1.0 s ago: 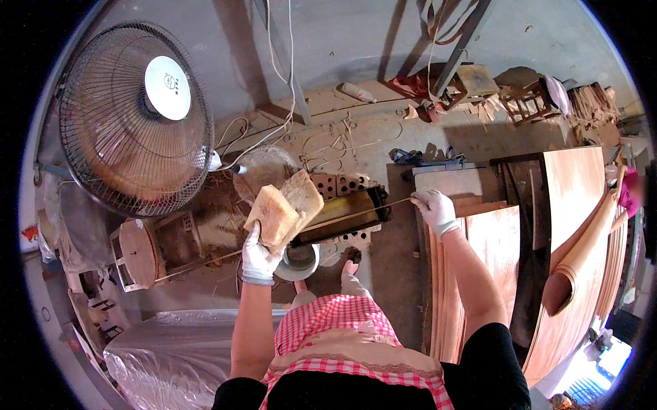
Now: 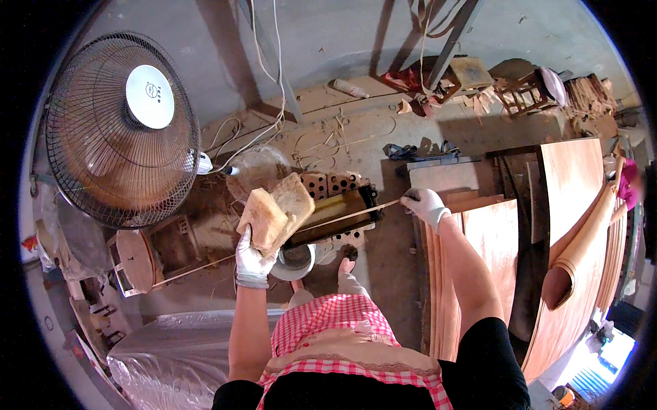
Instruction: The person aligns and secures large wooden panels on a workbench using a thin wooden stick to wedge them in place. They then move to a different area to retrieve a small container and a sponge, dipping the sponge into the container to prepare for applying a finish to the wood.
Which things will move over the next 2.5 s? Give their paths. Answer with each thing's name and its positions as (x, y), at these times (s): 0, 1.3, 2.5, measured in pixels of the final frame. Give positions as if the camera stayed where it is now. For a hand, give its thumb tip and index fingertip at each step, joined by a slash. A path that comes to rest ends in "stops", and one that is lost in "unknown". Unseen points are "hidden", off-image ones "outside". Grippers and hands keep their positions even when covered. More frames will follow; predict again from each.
folded yellow sponge: (275, 213) (249, 215) (296, 219)
long thin tan strip: (312, 227) (295, 226) (244, 244)
left hand: (243, 224)/(262, 215) (218, 230)/(237, 214) (262, 224)/(275, 217)
right hand: (402, 199)/(404, 200) (416, 174)/(415, 180) (410, 175)/(411, 180)

